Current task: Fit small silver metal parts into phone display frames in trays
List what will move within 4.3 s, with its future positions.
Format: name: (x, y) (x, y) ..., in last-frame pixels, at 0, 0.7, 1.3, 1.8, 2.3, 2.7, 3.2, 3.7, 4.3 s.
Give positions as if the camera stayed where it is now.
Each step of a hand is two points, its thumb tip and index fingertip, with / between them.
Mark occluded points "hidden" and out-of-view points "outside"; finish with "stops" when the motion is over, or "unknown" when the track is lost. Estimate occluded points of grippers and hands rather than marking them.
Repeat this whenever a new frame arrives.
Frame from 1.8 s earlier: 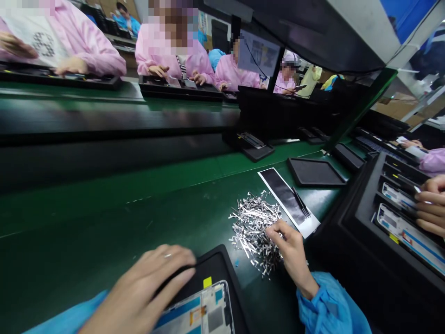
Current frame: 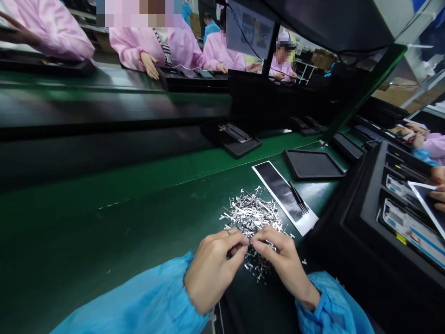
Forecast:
small silver metal part: (250, 243) (231, 290) (191, 306) (189, 306) (190, 302) (195, 303) stops
left hand: (248, 244)/(251, 253) (246, 268)/(238, 276) (199, 286)/(198, 295) (177, 318)/outside (178, 298)/(188, 315) (185, 298)/(193, 311) (183, 299)/(191, 315) (180, 304)/(193, 314) (175, 299)/(190, 315)
right hand: (255, 242)/(250, 251) (268, 248)/(268, 262) (298, 298)/(289, 285) (192, 327)/outside (217, 313)/(205, 296) outside/(197, 327) outside outside outside

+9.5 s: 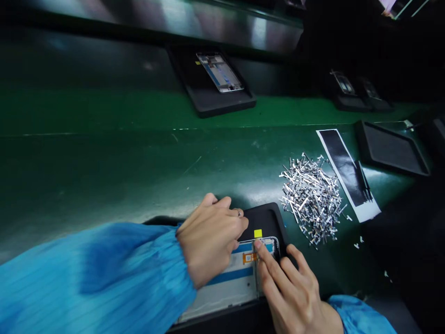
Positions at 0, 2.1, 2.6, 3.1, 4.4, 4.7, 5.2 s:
black tray with phone display frame: (212, 82) hidden hidden (242, 252) (194, 275) stops
small silver metal part: hidden hidden hidden hidden (327, 223) (336, 226) (330, 234)
right hand: (275, 284)/(255, 268) (308, 217)/(301, 210) (308, 215)/(303, 211) (313, 213)/(300, 213) (331, 220)/(330, 229) (338, 228)/(337, 239) (334, 229)/(331, 236)

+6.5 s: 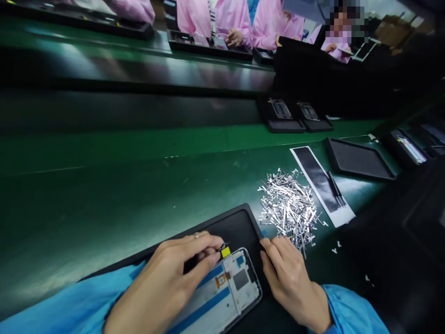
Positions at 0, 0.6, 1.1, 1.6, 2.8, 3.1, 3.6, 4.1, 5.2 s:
small silver metal part: (222, 247) (217, 266) (218, 267) (217, 266) (218, 267) (219, 268) (219, 267) (220, 263) (219, 264)
left hand: (223, 249)/(227, 248) (205, 270)/(218, 276) (202, 264)/(213, 284) (200, 264)/(215, 282) (200, 273)/(213, 276) (194, 276)/(215, 271) (193, 278)/(216, 275) (200, 272)/(217, 274) (200, 263)/(217, 276)
right hand: (267, 259)/(256, 257) (248, 283)/(238, 275) (236, 303)/(226, 298) (237, 304)/(225, 296) (239, 314)/(222, 294) (240, 321)/(224, 303) (241, 309)/(224, 304) (240, 303)/(224, 303) (237, 313)/(222, 294)

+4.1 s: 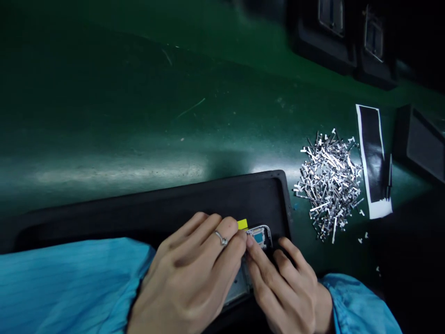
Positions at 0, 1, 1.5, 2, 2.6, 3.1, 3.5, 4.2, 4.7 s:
left hand: (227, 248)/(244, 247) (229, 238)/(244, 250) (225, 243)/(246, 246) unknown
right hand: (275, 293)/(242, 268) (265, 293)/(242, 262) (264, 291)/(242, 261) (263, 291)/(243, 262) (265, 293)/(246, 268) (263, 292)/(243, 262) stops

